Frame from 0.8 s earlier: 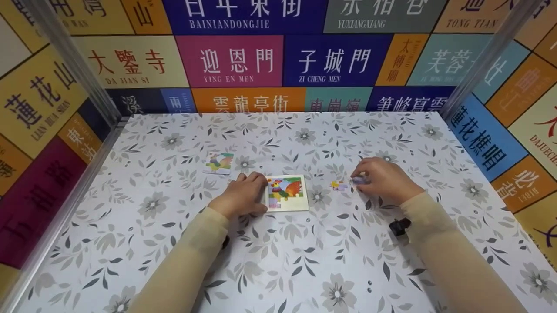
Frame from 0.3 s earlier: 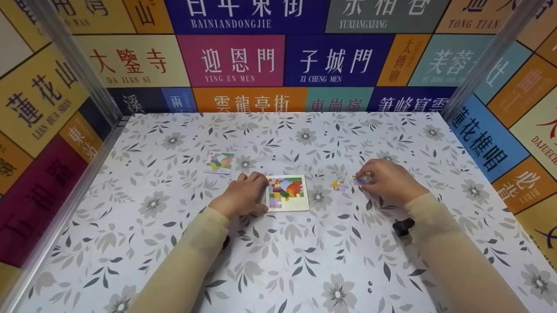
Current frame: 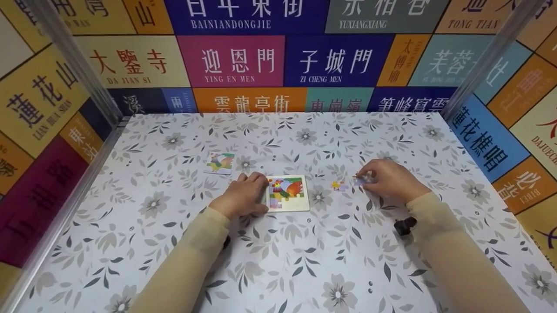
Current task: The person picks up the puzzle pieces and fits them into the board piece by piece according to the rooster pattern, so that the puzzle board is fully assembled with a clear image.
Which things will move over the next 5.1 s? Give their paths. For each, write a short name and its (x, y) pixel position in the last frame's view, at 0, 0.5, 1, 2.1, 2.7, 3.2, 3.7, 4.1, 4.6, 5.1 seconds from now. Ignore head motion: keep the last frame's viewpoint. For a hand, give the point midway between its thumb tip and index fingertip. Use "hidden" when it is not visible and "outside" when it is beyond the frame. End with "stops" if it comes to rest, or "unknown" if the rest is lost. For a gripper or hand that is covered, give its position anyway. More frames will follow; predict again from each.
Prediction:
yellow and lilac puzzle piece: (339, 185) (339, 185) (339, 185) (339, 185) (340, 186) (327, 190) (311, 196) (299, 198) (286, 199) (285, 198)
right hand: (365, 177) (365, 178) (363, 181) (348, 184) (344, 187) (336, 190) (320, 196) (305, 199) (296, 201) (295, 201)

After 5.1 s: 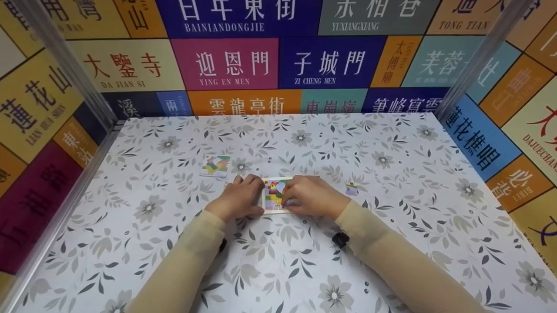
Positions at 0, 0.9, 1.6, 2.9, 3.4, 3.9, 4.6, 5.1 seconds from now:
purple and green puzzle piece: (352, 190) (352, 190) hidden (352, 189) (345, 192) (325, 197) (300, 202) (296, 203)
right hand: (291, 203) (290, 204) (318, 194) (358, 186) (352, 190) (332, 195) (308, 201) (303, 202)

